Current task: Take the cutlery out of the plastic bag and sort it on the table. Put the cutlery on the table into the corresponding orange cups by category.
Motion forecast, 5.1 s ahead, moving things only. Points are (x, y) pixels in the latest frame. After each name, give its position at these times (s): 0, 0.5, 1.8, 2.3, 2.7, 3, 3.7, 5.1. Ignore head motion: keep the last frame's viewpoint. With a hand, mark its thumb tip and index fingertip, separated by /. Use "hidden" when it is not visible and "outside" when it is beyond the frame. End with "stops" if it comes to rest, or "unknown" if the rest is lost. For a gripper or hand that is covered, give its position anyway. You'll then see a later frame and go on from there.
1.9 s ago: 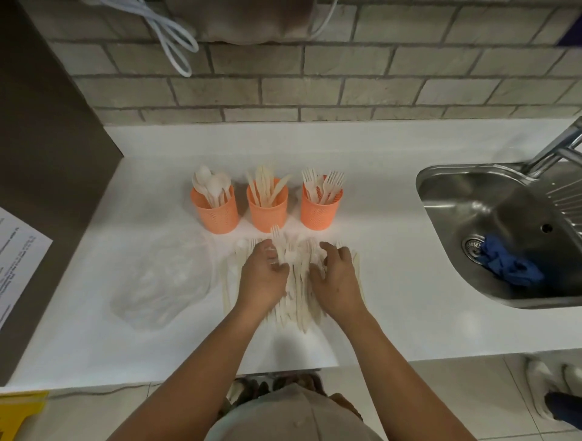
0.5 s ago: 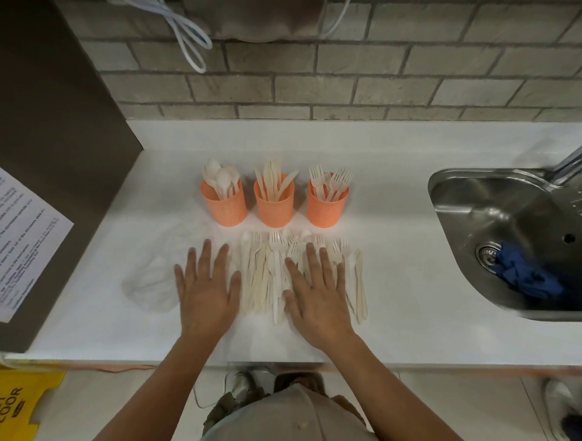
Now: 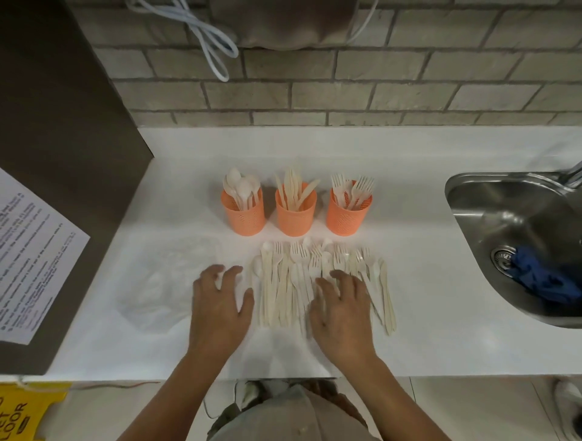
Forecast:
pile of cream plastic cutlery: (305, 286) (307, 280) (306, 285) (319, 285) (320, 285) (314, 288) stops
handful of mixed plastic cutlery: hidden hidden hidden hidden (267, 267) (271, 266) (325, 256) (253, 231)
small bunch of plastic cutlery: hidden hidden hidden (369, 275) (380, 263) (381, 261) hidden hidden
left hand: (248, 292)/(238, 272) (284, 294)/(276, 269) (264, 271)/(251, 246) (281, 280)/(265, 281) (273, 269)/(268, 274) (277, 267)/(274, 273) (347, 253)/(344, 263) (269, 221)/(276, 226)
right hand: (320, 301)/(321, 284) (299, 292)/(314, 295) (357, 290)/(374, 283) (362, 288)/(369, 284) (376, 276)/(370, 278) (380, 276)/(371, 276) (344, 263)/(328, 273) (303, 183)/(305, 167)

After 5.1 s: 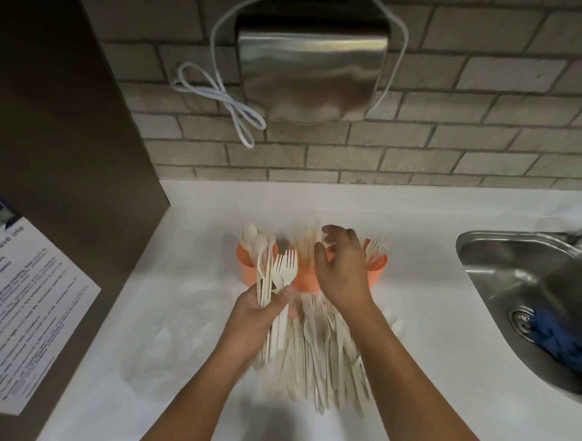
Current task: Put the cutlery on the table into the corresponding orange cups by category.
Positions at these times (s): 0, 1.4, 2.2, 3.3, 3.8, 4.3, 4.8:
handful of mixed plastic cutlery: (273, 296) (294, 294) (301, 297) hidden hidden hidden hidden
white plastic fork: hidden hidden hidden (289, 279) (307, 286) (383, 236) hidden
cream plastic knife: hidden hidden hidden (275, 281) (295, 286) (290, 310) (309, 275)
left hand: (290, 286)/(296, 291) (306, 271)/(312, 288) (304, 278)/(319, 289) (287, 275)/(297, 277) (305, 280)/(322, 284) (295, 283)/(312, 284) (322, 280)/(308, 265)
right hand: (321, 245)/(323, 228) (383, 250)/(383, 233) (315, 272)/(310, 272) (319, 235)/(319, 226) (323, 268)/(321, 260) (407, 226)/(400, 215) (312, 264)/(308, 255)

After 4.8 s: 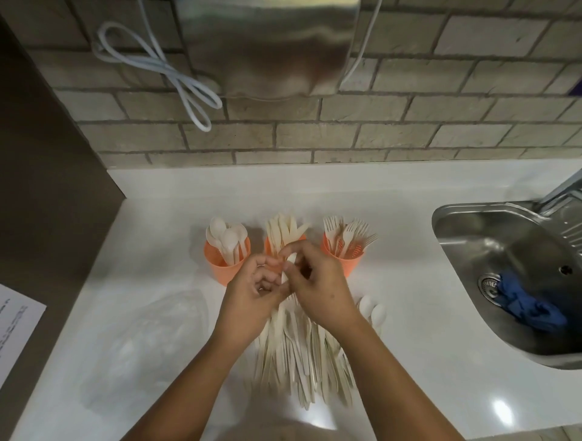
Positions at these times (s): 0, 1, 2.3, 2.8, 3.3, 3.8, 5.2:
pile of cream plastic cutlery: (305, 350) (313, 344) (322, 340) (317, 347) stops
bunch of cream plastic knives: hidden hidden (291, 324) (332, 354) (287, 335) (241, 287) (215, 300)
white plastic spoon: hidden hidden (293, 296) (342, 300) (404, 253) (270, 280) hidden
left hand: (299, 280)/(282, 263) (293, 347)/(257, 329) (301, 324)/(305, 338) (353, 334)/(357, 352) (306, 322)/(312, 340) (252, 278)/(258, 275) (225, 280)/(238, 294)
right hand: (287, 262)/(283, 253) (360, 331)/(381, 355) (371, 354)/(370, 343) (355, 308)/(345, 285) (415, 234)/(421, 240) (266, 266)/(258, 261) (227, 266)/(225, 280)

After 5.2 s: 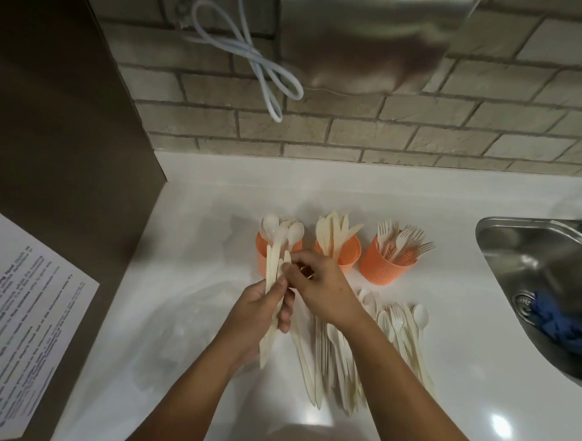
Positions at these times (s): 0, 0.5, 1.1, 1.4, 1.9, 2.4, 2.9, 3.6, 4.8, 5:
bunch of cream plastic knives: (272, 296) (302, 293) (307, 285) (319, 284) (339, 255) (350, 233) (346, 234) (346, 234) hidden hidden
bunch of plastic forks and other cutlery: hidden hidden hidden hidden hidden hidden hidden hidden (423, 329) (401, 321)
left hand: (286, 277)/(297, 292) (324, 305)/(326, 314) (316, 283)/(329, 300) (330, 281)/(341, 305) (327, 271)/(337, 271) (316, 286)/(321, 278) (317, 311)/(318, 303) (325, 348)/(322, 319) (329, 328)/(327, 307) (359, 310)/(355, 293)
right hand: (288, 263)/(286, 277) (307, 252)/(300, 246) (326, 264)/(319, 270) (330, 264)/(331, 274) (352, 234)/(346, 242) (352, 218)/(361, 214) (373, 226)/(377, 206) (356, 349)/(367, 339) (414, 323)/(415, 334) (398, 319)/(381, 316)

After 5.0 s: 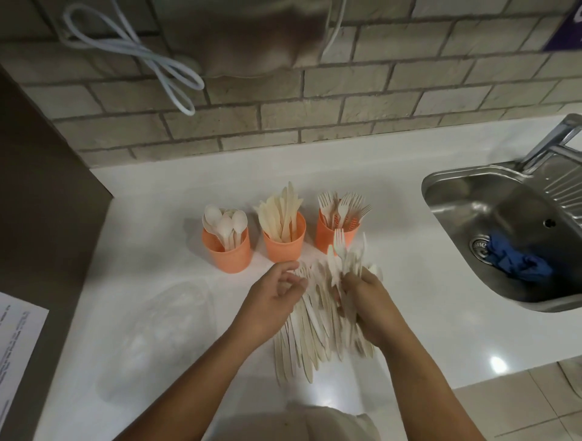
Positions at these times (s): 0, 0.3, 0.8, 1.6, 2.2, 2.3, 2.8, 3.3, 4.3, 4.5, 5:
bunch of plastic forks and other cutlery: (347, 282) (329, 284) (346, 273) (347, 275) (328, 260) (323, 259) (313, 245) (282, 247) (256, 255) (257, 253) (254, 264)
cream plastic knife: hidden (316, 275) (293, 231) hidden hidden hidden hidden hidden hidden hidden hidden
few cream plastic knives: hidden hidden hidden hidden hidden hidden (319, 232) (309, 233) (293, 207) hidden hidden
white plastic spoon: hidden hidden hidden hidden hidden hidden hidden (286, 228) (262, 235) (263, 232) (281, 180)
left hand: (305, 280)/(301, 265) (316, 265)/(313, 265) (273, 216)/(267, 201) (352, 235)/(361, 218) (333, 254)/(338, 254) (326, 253)/(333, 250) (326, 250)/(336, 258) (291, 249)/(302, 248) (259, 257)/(273, 253) (263, 256)/(273, 250) (258, 266)/(271, 263)
right hand: (343, 281)/(330, 282) (326, 286)/(312, 283) (346, 279)/(345, 285) (320, 279)/(334, 288) (327, 281)/(323, 274) (323, 285)/(316, 273) (342, 257)/(330, 270) (311, 228)/(306, 237) (294, 200)/(301, 185) (284, 202)/(287, 186) (291, 157)/(284, 149)

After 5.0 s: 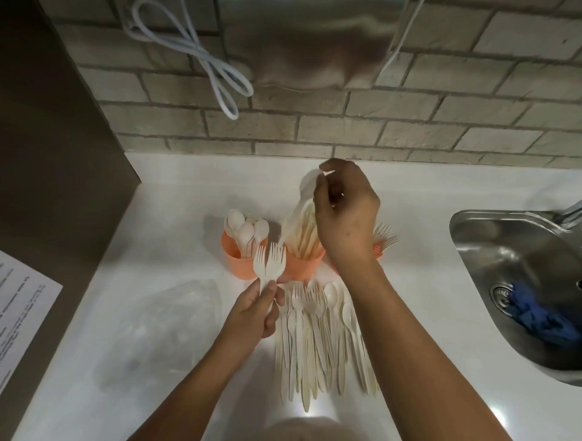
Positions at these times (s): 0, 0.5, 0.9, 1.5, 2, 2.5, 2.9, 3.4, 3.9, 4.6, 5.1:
pile of cream plastic cutlery: (320, 338) (320, 338) (320, 338) (320, 338) (320, 338) (320, 338) (320, 338) (317, 337) (322, 336) (333, 347) (333, 359)
bunch of plastic forks and other cutlery: (269, 277) (265, 280) (284, 265) (380, 223) (381, 236) (372, 242) stops
white plastic spoon: (314, 200) (257, 233) (255, 243) hidden hidden hidden hidden hidden hidden hidden hidden
white plastic fork: (260, 273) (257, 275) (276, 261) (341, 223) (362, 231) hidden hidden hidden hidden hidden hidden
left hand: (273, 281)/(287, 280) (270, 283)/(281, 284) (287, 265)/(296, 288) (357, 226)/(348, 191) (369, 212)/(369, 210) (379, 225)/(382, 198) (374, 271)/(375, 255) (319, 345)/(284, 323) (315, 338)/(288, 327) (293, 327)/(291, 325) (319, 314)/(319, 317)
right hand: (328, 179)/(322, 170) (258, 218)/(256, 215) (291, 255)/(298, 269) (395, 210)/(395, 218) (395, 223)/(398, 221) (393, 237)/(396, 218) (420, 270)/(429, 257) (365, 346)/(371, 347) (370, 344)/(370, 346) (375, 342)/(381, 317) (338, 323)/(336, 344)

